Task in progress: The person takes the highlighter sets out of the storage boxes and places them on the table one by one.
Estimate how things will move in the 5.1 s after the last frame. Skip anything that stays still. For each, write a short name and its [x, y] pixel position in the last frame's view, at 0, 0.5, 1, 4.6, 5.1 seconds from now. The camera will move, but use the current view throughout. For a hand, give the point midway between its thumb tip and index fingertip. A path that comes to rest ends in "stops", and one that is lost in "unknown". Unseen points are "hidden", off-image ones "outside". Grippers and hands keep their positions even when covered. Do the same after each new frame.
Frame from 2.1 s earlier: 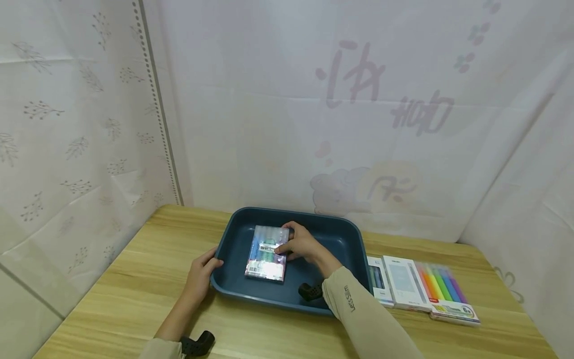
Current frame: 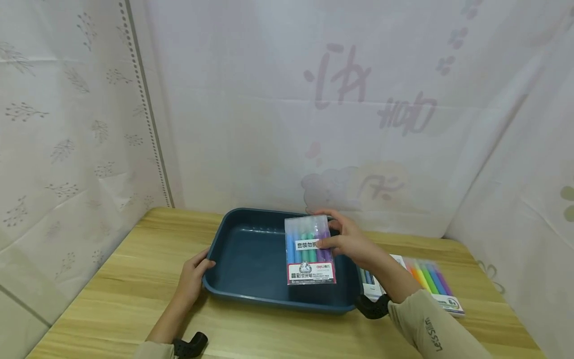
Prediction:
clear pack of blue, green and purple highlighters: [309, 249] [335, 254] [354, 259] hidden hidden
right hand: [326, 228] [355, 232] [377, 239] unknown

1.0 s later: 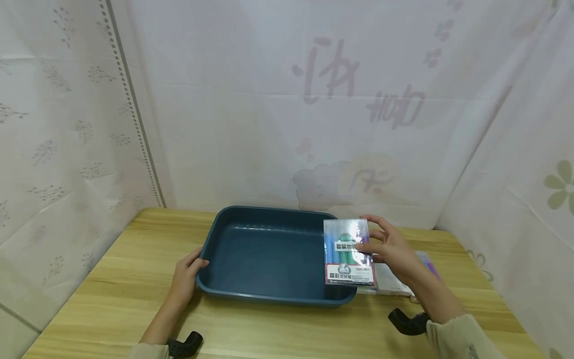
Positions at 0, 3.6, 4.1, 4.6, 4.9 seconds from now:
clear pack of blue, green and purple highlighters: [348, 252] hidden hidden [464, 279] [464, 279]

